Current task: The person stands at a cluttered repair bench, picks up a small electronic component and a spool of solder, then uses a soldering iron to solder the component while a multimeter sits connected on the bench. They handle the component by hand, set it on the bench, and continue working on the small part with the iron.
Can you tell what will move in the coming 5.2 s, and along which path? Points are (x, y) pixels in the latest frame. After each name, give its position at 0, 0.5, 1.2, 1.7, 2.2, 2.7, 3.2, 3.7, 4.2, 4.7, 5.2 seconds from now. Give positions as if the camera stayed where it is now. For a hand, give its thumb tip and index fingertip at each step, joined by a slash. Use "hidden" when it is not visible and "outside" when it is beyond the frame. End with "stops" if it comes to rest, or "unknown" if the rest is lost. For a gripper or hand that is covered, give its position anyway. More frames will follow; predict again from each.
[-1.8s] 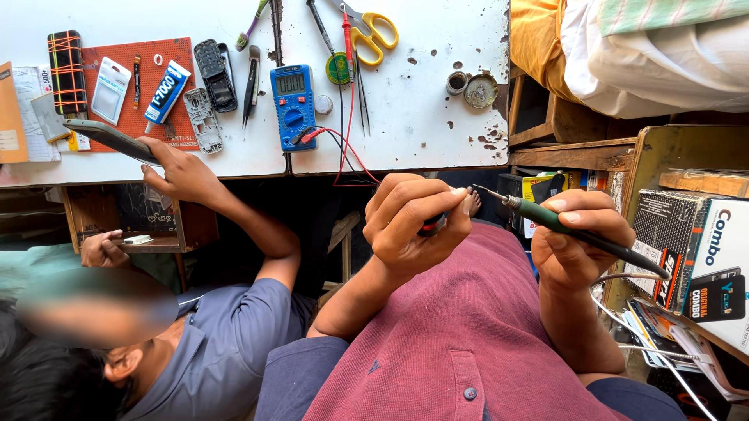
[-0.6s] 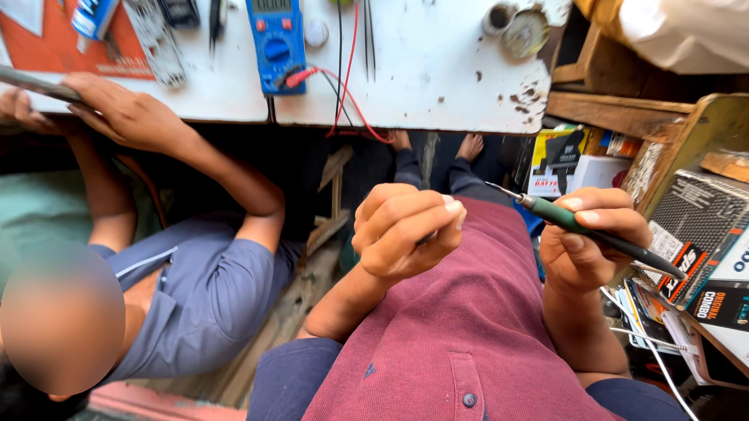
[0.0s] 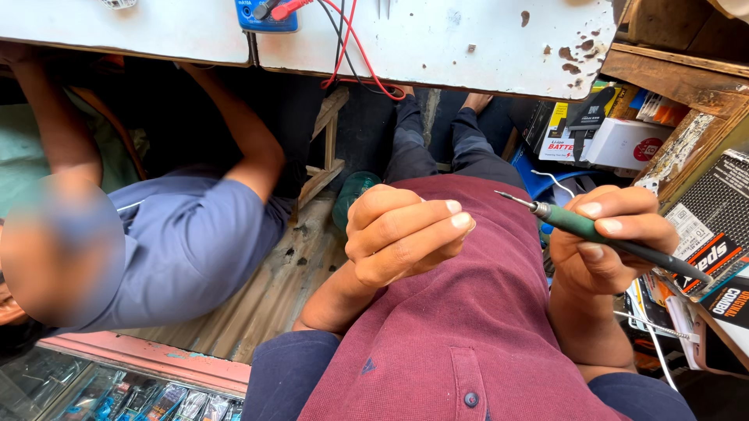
left hand: (466, 209)/(467, 219) (475, 201)/(471, 206) (478, 195)/(470, 200) stops

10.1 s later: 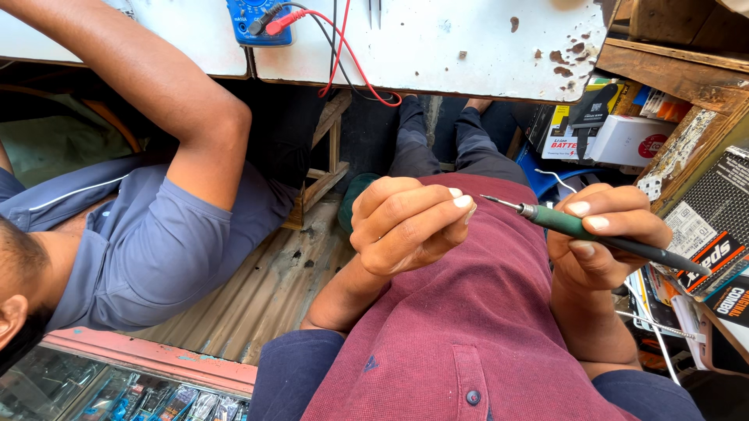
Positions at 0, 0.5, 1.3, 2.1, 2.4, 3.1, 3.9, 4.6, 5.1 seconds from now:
green-handled soldering iron: (590, 229) (590, 232) (579, 223) (652, 192) (660, 35) (621, 113) (577, 168) (576, 164) (580, 161)
round metal flux tin: hidden hidden hidden hidden hidden (539, 113) (507, 156) (507, 152) (508, 147)
left hand: (474, 198)/(465, 201) (472, 199)/(463, 199) (491, 230)/(487, 223) (486, 234)/(477, 230) (481, 225)/(475, 220) (496, 180)/(495, 170) (503, 193)/(504, 178) (502, 191)/(509, 177) (496, 191)/(499, 183)
right hand: (579, 241)/(599, 219) (578, 243)/(600, 220) (523, 250)/(560, 231) (620, 202)/(641, 194) (597, 58)/(631, 46) (518, 144)/(593, 116) (499, 185)/(547, 172) (501, 183)/(546, 169) (501, 181)/(550, 162)

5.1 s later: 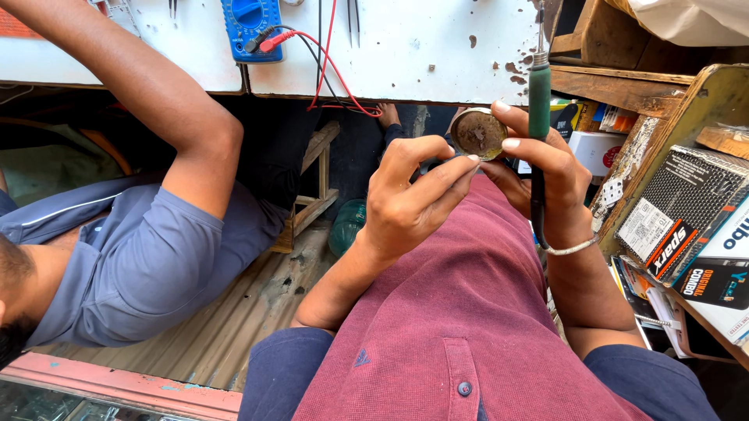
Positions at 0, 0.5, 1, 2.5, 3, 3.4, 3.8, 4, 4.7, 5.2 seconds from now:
green-handled soldering iron: (540, 139) (588, 35) (522, 98) (488, 120) stops
small spool of red wire: hidden (411, 123) hidden (402, 93) stops
round metal flux tin: (477, 133) (531, 48) (519, 12) stops
left hand: (469, 170)/(470, 157) (430, 103)/(424, 98) (421, 79)/(422, 64) (424, 82)/(432, 67) stops
right hand: (474, 167)/(513, 140) (512, 72)/(564, 46) (513, 109)/(522, 87) (472, 123)/(489, 113) stops

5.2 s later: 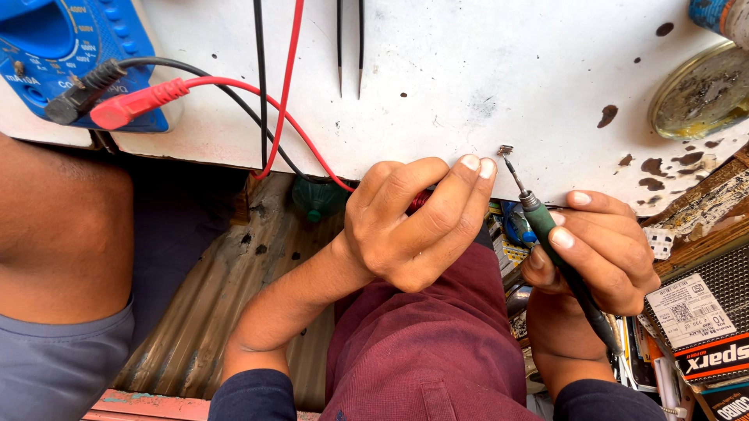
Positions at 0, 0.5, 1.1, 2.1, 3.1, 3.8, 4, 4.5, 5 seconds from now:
green-handled soldering iron: (558, 255) (560, 255) (560, 255) (559, 254) (560, 252) (609, 230) (584, 186) (582, 173) (573, 181)
left hand: (471, 180)/(489, 168) (467, 183)/(489, 168) (464, 185)/(488, 168) (466, 184)/(488, 167) (468, 179)/(487, 166) (468, 184)/(481, 158) (470, 188)/(482, 156) (472, 184)/(480, 154) (471, 183)/(477, 153)
right hand: (529, 249)/(560, 240) (532, 248)/(563, 239) (531, 248)/(561, 238) (531, 248)/(559, 240) (533, 249)/(563, 237) (530, 209)/(566, 213) (514, 166)/(540, 175) (505, 150)/(538, 161) (506, 158)/(539, 171)

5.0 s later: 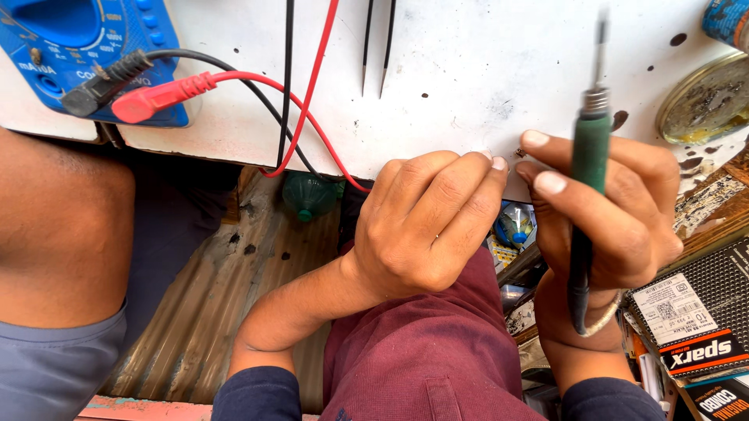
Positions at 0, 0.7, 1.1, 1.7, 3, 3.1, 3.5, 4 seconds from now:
green-handled soldering iron: (589, 187) (591, 189) (588, 189) (583, 187) (583, 184) (583, 185) (582, 184) (616, 212)
small spool of red wire: hidden hidden (436, 188) (430, 172) (433, 177) (434, 177) (427, 172) (437, 197)
left hand: (488, 187)/(497, 157) (484, 187)/(494, 160) (469, 200)/(492, 153) (445, 183)/(446, 147) (465, 170)/(502, 147) (465, 170)/(501, 149) (474, 173)/(489, 142) (478, 183)/(475, 132)
right hand: (520, 163)/(558, 177) (523, 166)/(552, 177) (522, 165)/(547, 176) (517, 164)/(545, 171) (523, 161)/(543, 165) (523, 162)/(544, 166) (527, 165)/(540, 167) (533, 178)/(581, 193)

